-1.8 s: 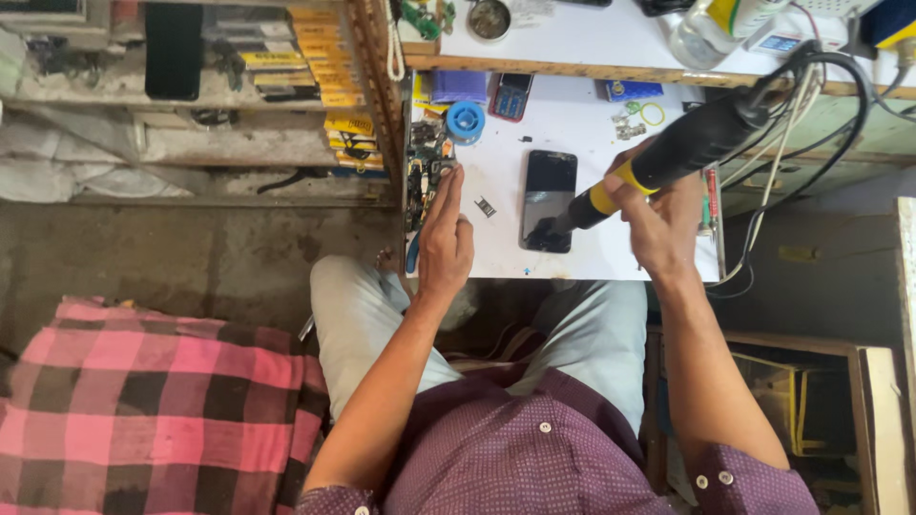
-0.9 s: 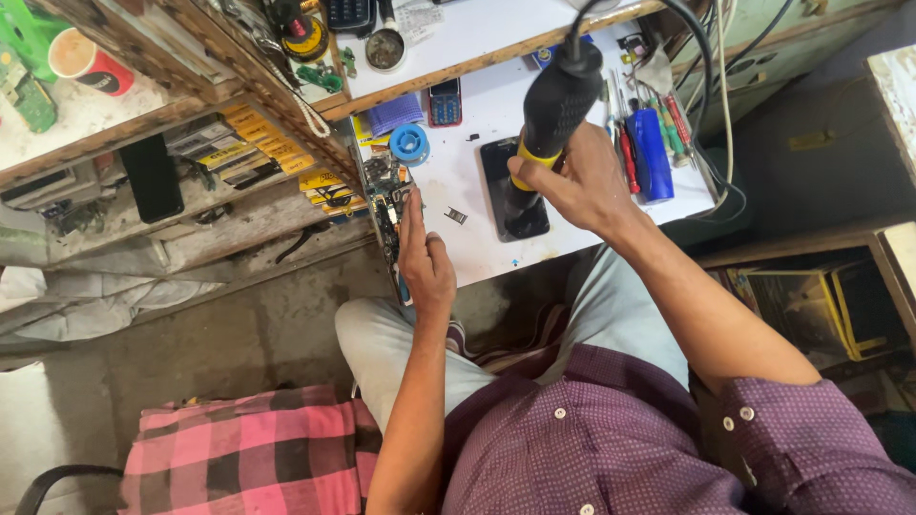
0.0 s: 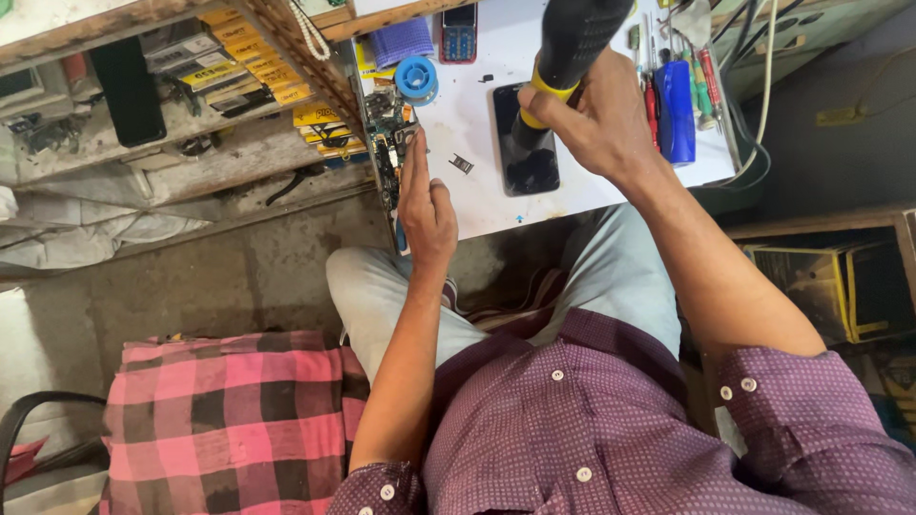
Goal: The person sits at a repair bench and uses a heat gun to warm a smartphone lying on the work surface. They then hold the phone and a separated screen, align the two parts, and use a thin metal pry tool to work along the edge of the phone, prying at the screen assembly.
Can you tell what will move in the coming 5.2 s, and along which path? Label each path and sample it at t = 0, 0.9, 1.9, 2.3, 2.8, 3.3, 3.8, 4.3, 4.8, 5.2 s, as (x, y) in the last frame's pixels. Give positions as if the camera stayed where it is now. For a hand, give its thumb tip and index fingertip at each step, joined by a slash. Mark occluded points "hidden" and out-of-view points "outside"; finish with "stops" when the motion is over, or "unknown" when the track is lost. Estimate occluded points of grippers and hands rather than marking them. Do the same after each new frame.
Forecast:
black and yellow heat gun: (568, 50) (572, 28) (561, 9) (561, 7) (565, 5) (568, 0) outside outside (633, 15) (659, 50)
left hand: (428, 184)/(418, 133) (435, 184)/(425, 136) (458, 182)/(449, 143) stops
right hand: (528, 97)/(545, 85) (531, 74)/(547, 70) (521, 62)/(543, 54) (522, 55)/(543, 47) (522, 47)/(542, 44) (523, 40)/(544, 35) (536, 33)/(557, 33) (577, 30)/(600, 28) (589, 54)/(611, 37) (608, 92)/(621, 77)

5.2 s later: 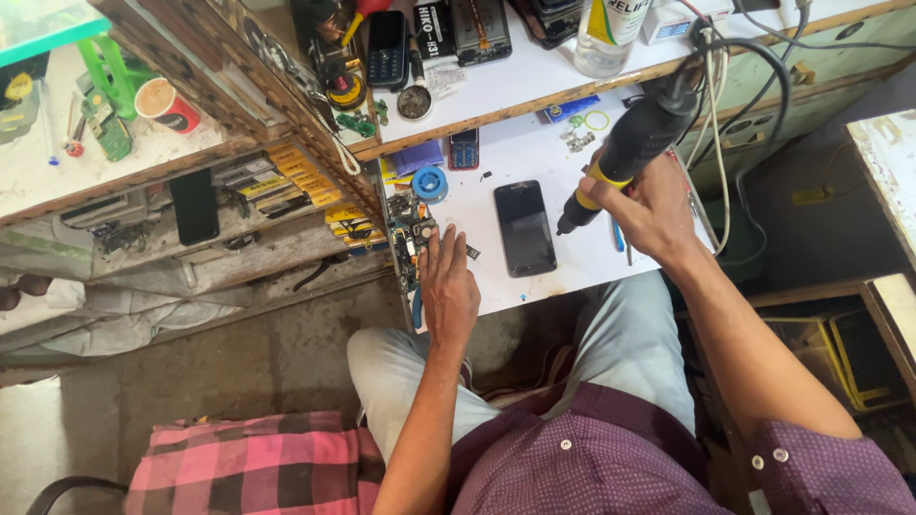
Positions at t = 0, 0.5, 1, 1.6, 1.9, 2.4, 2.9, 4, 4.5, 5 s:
black and yellow heat gun: (627, 150) (628, 175) outside outside outside outside stops
right hand: (587, 185)/(598, 173) (589, 213)/(598, 201) (884, 33)/(908, 7) outside outside (746, 47)/outside (684, 130)/(694, 87) outside unknown

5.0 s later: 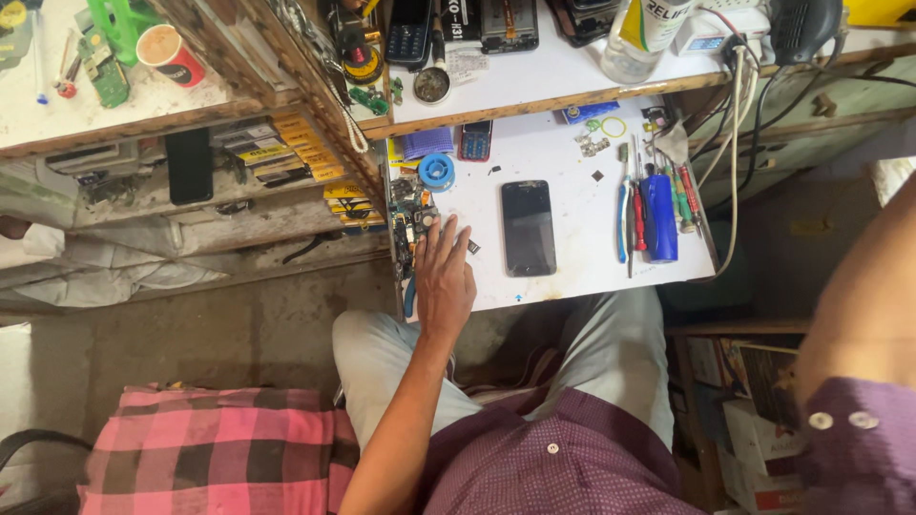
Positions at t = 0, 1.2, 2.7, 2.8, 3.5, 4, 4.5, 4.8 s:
left hand: (458, 260)/(465, 229) (518, 227)/(489, 199) (483, 218)/(526, 210) (484, 218)/(531, 208) (496, 211)/(544, 206) (500, 210)/(536, 201) stops

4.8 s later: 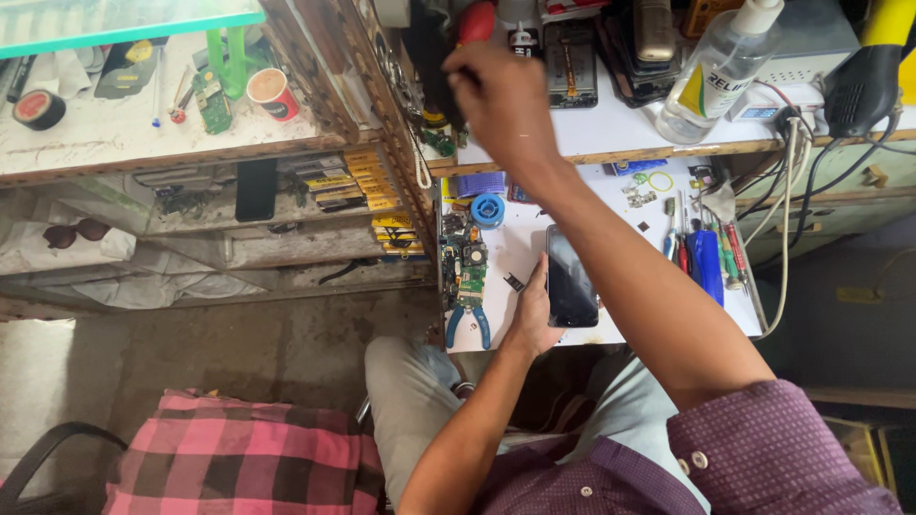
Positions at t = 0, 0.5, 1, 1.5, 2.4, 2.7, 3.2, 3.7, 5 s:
black smartphone: (572, 276) (571, 277) (562, 280) (566, 282) (559, 283) (554, 287) (548, 289) (557, 289) (560, 292)
thin black sheet with yellow ESD logo: (434, 60) (640, 178) (694, 262) (628, 265) (686, 280) (679, 265) (666, 271) (656, 275) (607, 307)
left hand: (543, 248)/(580, 246) (539, 251)/(592, 250) (530, 255)/(581, 249) (535, 257)/(587, 260) (526, 260)/(575, 255) (514, 258)/(574, 263) (508, 261)/(566, 274) (517, 264)/(576, 271) (526, 271)/(564, 270)
right hand: (454, 75)/(452, 60) (638, 235)/(651, 203) (734, 250)/(718, 230) (666, 250)/(675, 214) (623, 301)/(631, 294) (619, 298)/(625, 287) (600, 302)/(606, 292) (599, 299)/(599, 294) (590, 303)/(601, 311)

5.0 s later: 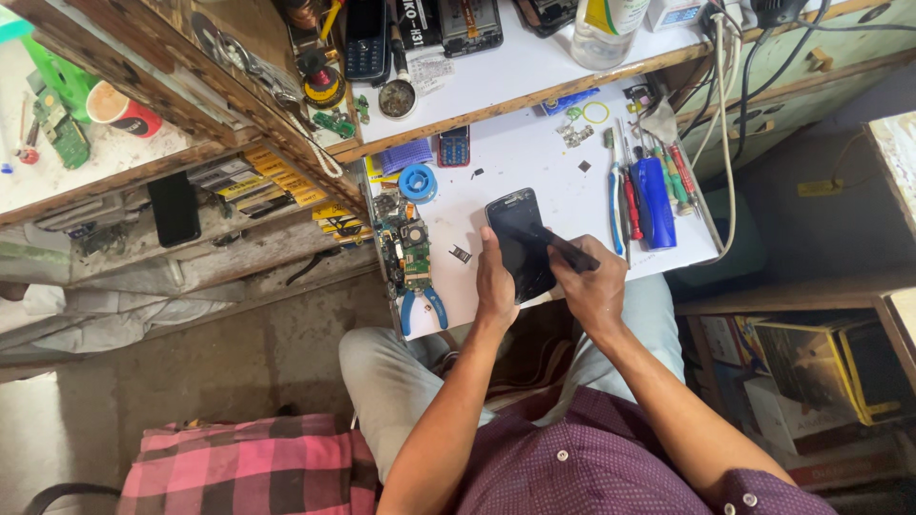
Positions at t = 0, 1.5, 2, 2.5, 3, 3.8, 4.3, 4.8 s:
black smartphone: (521, 245) (520, 246) (523, 247) (527, 248) (527, 252) (537, 255) stops
thin black sheet with yellow ESD logo: (570, 250) (603, 232) (587, 250) (588, 246) (606, 230) (627, 222) (626, 184) (612, 194)
left hand: (481, 230)/(521, 220) (481, 233)/(535, 224) (486, 231)/(540, 229) (499, 233)/(532, 240) (524, 232)/(537, 245) (531, 237)/(537, 233) (530, 238)/(529, 225) (531, 237)/(530, 223)
right hand: (552, 250)/(564, 256) (558, 248)/(563, 244) (557, 246)/(563, 251) (556, 241)/(560, 235) (559, 247)/(568, 242) (576, 231)/(578, 228) (565, 214)/(570, 215) (563, 216)/(576, 209)

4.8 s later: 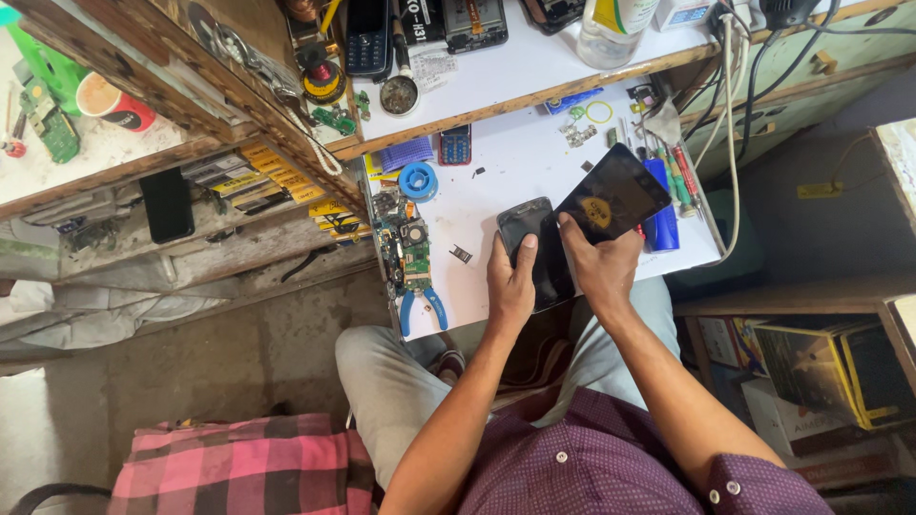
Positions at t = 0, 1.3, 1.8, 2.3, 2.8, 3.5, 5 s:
black smartphone: (535, 255) (545, 259) (543, 257) (541, 258) (540, 258) (540, 260) (524, 219)
thin black sheet with yellow ESD logo: (613, 196) (576, 242) (585, 250) (576, 239) (583, 237) (615, 222) (616, 205)
left hand: (530, 237)/(529, 223) (540, 240)/(536, 233) (537, 238)/(534, 232) (537, 239)/(532, 231) (536, 239)/(533, 229) (535, 240)/(534, 232) (518, 206)/(509, 182)
right hand: (563, 216)/(576, 210) (569, 239)/(576, 228) (572, 246)/(578, 241) (568, 242)/(573, 231) (568, 235)/(575, 234) (569, 237)/(577, 234) (557, 224)/(570, 216)

